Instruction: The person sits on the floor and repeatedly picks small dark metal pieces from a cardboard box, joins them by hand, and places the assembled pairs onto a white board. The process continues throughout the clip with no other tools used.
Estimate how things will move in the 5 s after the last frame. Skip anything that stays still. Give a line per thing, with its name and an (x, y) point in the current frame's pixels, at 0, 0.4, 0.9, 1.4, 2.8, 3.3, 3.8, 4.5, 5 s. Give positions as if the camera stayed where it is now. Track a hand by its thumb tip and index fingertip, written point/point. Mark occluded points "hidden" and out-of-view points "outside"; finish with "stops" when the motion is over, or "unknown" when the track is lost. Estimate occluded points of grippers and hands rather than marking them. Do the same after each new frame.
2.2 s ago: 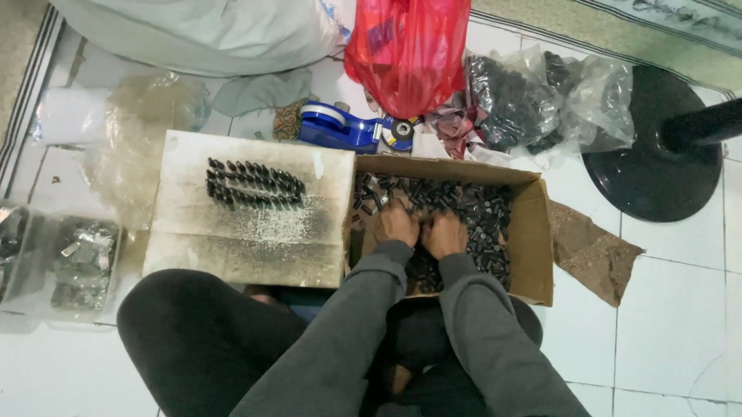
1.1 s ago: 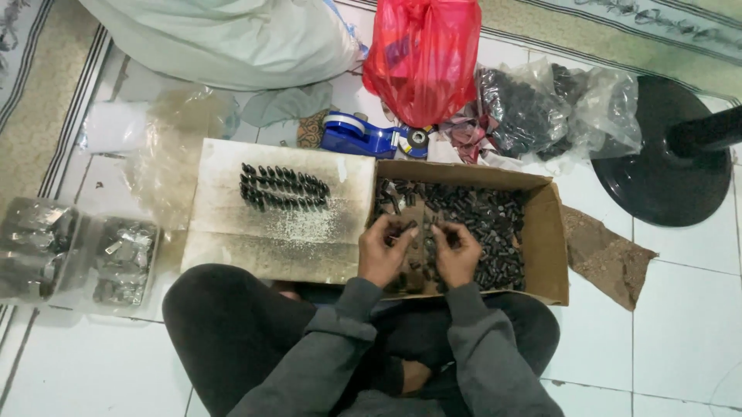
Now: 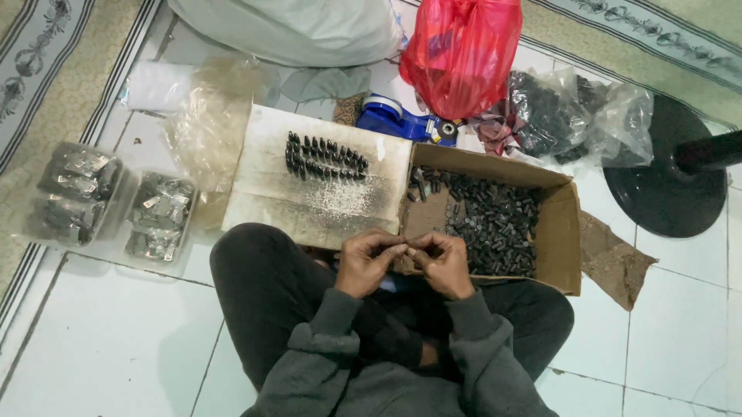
small dark metal piece: (405, 244) (403, 235) (398, 232) (399, 240) (298, 181) hidden hidden hidden hidden
small dark metal piece: (409, 247) (408, 236) (404, 232) (404, 241) (308, 182) hidden hidden hidden hidden
left hand: (403, 243)/(402, 238) (397, 234)/(396, 225) (395, 233)/(393, 228) (396, 240)/(397, 234) (297, 195)/(288, 190) (320, 211)/(305, 205) (437, 240)/(432, 229) (422, 200)/(415, 198) (451, 208)/(442, 204)
right hand: (409, 249)/(411, 244) (409, 236)/(408, 227) (407, 233)/(407, 231) (405, 240)/(405, 240) (312, 195)/(312, 191) (339, 216)/(342, 207) (467, 219)/(472, 214) (449, 212)/(452, 209) (468, 214)/(468, 212)

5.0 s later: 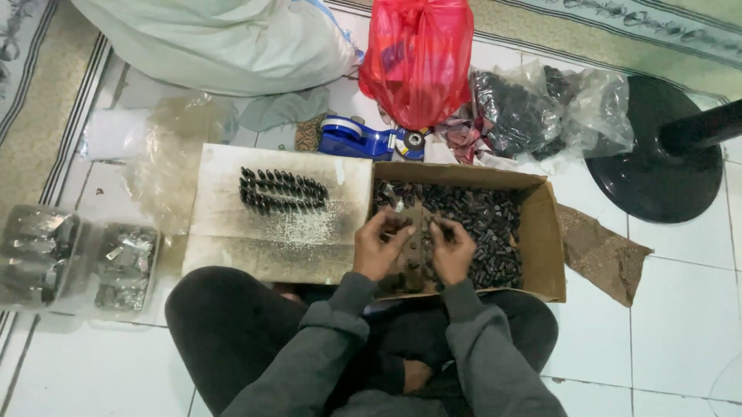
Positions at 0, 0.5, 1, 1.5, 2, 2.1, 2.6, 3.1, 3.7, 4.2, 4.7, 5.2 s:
small dark metal piece: (412, 226) (351, 256) (349, 252) (353, 256) (358, 261) (359, 260) (346, 249) (286, 231) (273, 215) hidden hidden hidden
small dark metal piece: (432, 221) (383, 255) (365, 257) (359, 258) (366, 264) (366, 263) (354, 248) (290, 232) (273, 217) hidden hidden hidden
left hand: (409, 225)/(401, 221) (348, 260)/(355, 248) (345, 255)/(343, 249) (349, 261)/(345, 257) (357, 260)/(350, 255) (360, 262)/(354, 256) (346, 251)/(341, 244) (283, 244)/(278, 242) (271, 232)/(263, 230) (304, 244)/(293, 241) (410, 247)/(402, 234) (398, 197)/(403, 202)
right hand: (438, 225)/(438, 222) (388, 258)/(389, 253) (369, 262)/(374, 254) (364, 260)/(367, 255) (370, 264)/(369, 261) (370, 263)/(368, 259) (357, 255)/(359, 243) (298, 238)/(296, 227) (283, 227)/(282, 234) (322, 251)/(322, 247) (442, 225)/(447, 219) (433, 220)/(432, 214)

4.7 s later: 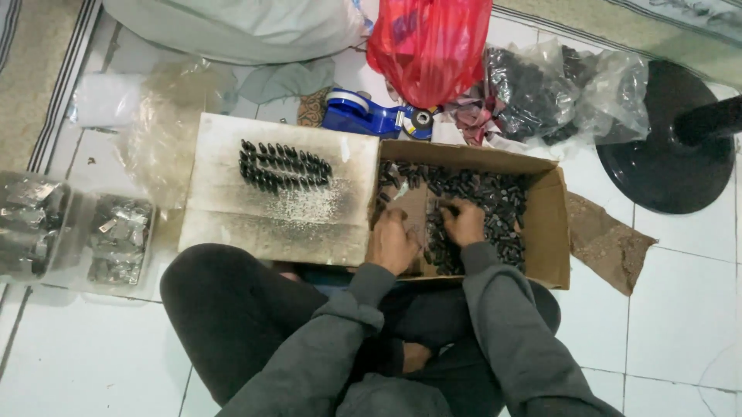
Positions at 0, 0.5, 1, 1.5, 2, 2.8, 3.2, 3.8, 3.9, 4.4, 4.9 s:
small dark metal piece: hidden hidden hidden hidden hidden hidden (412, 214) (346, 230) (347, 228) (349, 229) (343, 229)
small dark metal piece: hidden hidden hidden hidden hidden hidden (433, 217) (371, 230) (366, 232) (350, 233) (353, 235)
left hand: (410, 229)/(403, 216) (400, 177)/(404, 183) (412, 178)/(406, 181) (409, 230)/(405, 232) (399, 227)/(395, 228) (404, 234)/(390, 228) (410, 217)/(402, 216) (350, 237)/(347, 214) (343, 233)/(342, 218) (342, 231)/(335, 222) (348, 236)/(336, 229)
right hand: (444, 208)/(448, 202) (435, 202)/(433, 196) (452, 190)/(454, 188) (488, 226)/(491, 229) (423, 230)/(423, 233) (411, 254)/(417, 247) (432, 220)/(435, 216) (374, 233)/(379, 222) (372, 235)/(374, 225) (357, 233)/(363, 224) (358, 239)/(359, 235)

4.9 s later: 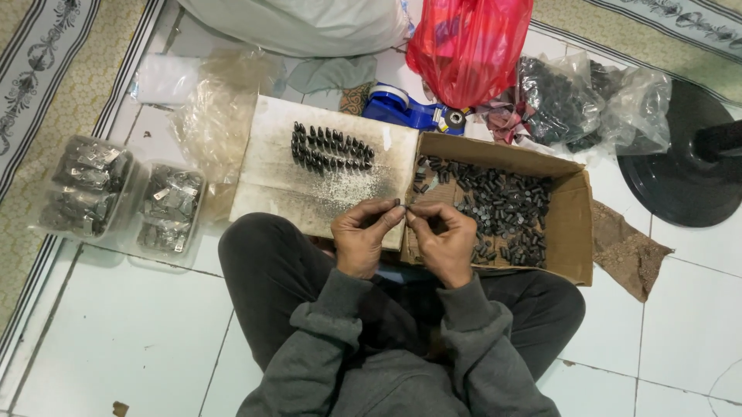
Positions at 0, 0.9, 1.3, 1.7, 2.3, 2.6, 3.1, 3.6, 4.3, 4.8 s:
small dark metal piece: (399, 203) (389, 202) (352, 200) (328, 181) (324, 177) hidden hidden hidden hidden hidden
small dark metal piece: (407, 208) (395, 203) (356, 200) (332, 183) (329, 177) hidden hidden hidden hidden hidden
small dark metal piece: hidden hidden hidden hidden hidden hidden hidden hidden (447, 197) (423, 210)
left hand: (404, 209)/(392, 202) (392, 208)/(380, 199) (349, 204)/(342, 201) (328, 198)/(315, 197) (329, 193)/(319, 195) (338, 199)/(323, 200) (441, 228)/(439, 217) (433, 219)/(426, 221) (444, 199)/(445, 192) (425, 213)/(423, 203)
right hand: (411, 213)/(413, 209) (398, 204)/(399, 202) (358, 205)/(359, 202) (341, 193)/(338, 186) (338, 191)/(339, 191) (359, 200)/(363, 195) (475, 215)/(477, 210) (460, 208)/(458, 201) (449, 221)/(449, 213) (446, 216)/(446, 209)

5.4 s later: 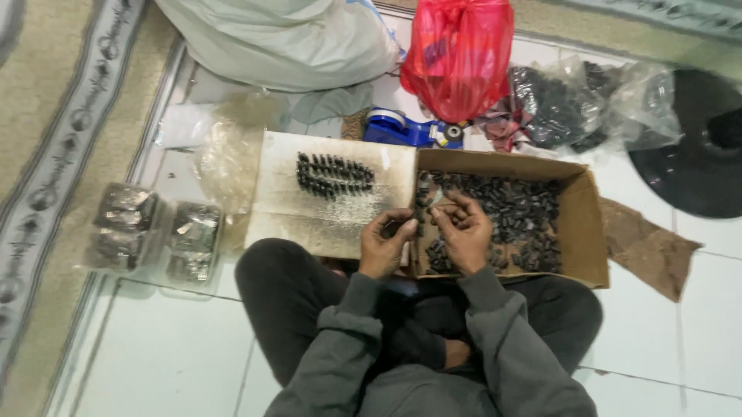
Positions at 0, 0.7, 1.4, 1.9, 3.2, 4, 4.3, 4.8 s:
small dark metal piece: (415, 218) (400, 222) (395, 220) (344, 210) hidden hidden hidden hidden
small dark metal piece: (430, 208) (406, 222) (400, 221) (348, 210) hidden hidden hidden hidden
left hand: (416, 223)/(410, 214) (398, 225)/(394, 220) (392, 224)/(390, 217) (342, 220)/(331, 214) (411, 228)/(411, 224) (432, 230)/(428, 230) (444, 228)/(439, 216) (430, 211)/(426, 203)
right hand: (438, 211)/(449, 195) (411, 222)/(409, 216) (402, 224)/(400, 214) (353, 212)/(351, 204) (471, 208)/(474, 203) (448, 227)/(447, 222) (476, 212)/(480, 209) (466, 214)/(471, 210)

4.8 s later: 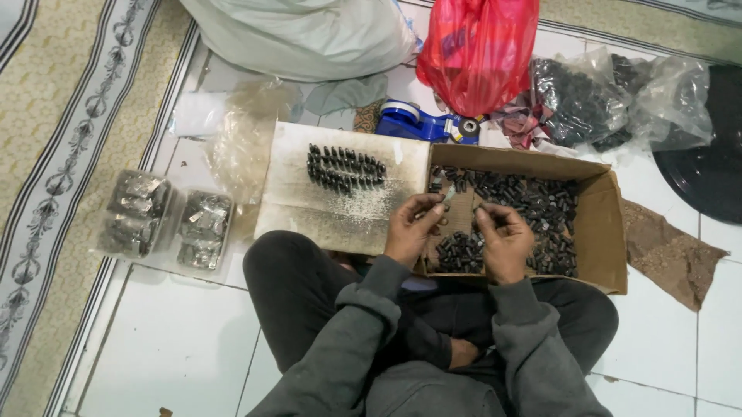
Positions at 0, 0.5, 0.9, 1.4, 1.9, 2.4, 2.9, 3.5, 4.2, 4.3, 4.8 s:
small dark metal piece: (444, 204) (425, 222) (414, 210) (423, 216) (424, 223) (417, 217) (402, 211) (356, 198) (354, 192) (355, 192) hidden
small dark metal piece: (477, 208) (431, 218) (428, 216) (428, 216) (427, 226) (422, 218) (407, 211) (362, 198) (358, 191) (358, 191) hidden
left hand: (441, 208)/(438, 200) (428, 226)/(420, 218) (408, 211)/(406, 205) (419, 218)/(412, 216) (422, 224)/(412, 220) (414, 218)/(407, 216) (401, 214)/(393, 216) (354, 211)/(350, 208) (358, 213)/(350, 214) (358, 213)/(350, 213) (374, 218)/(363, 217)
right hand: (479, 213)/(484, 209) (436, 219)/(438, 214) (433, 217)/(437, 211) (434, 217)/(437, 213) (432, 226)/(429, 222) (425, 219)/(423, 209) (408, 216)/(409, 208) (370, 204)/(367, 196) (364, 204)/(365, 191) (363, 205)/(364, 189) (397, 206)/(397, 191)

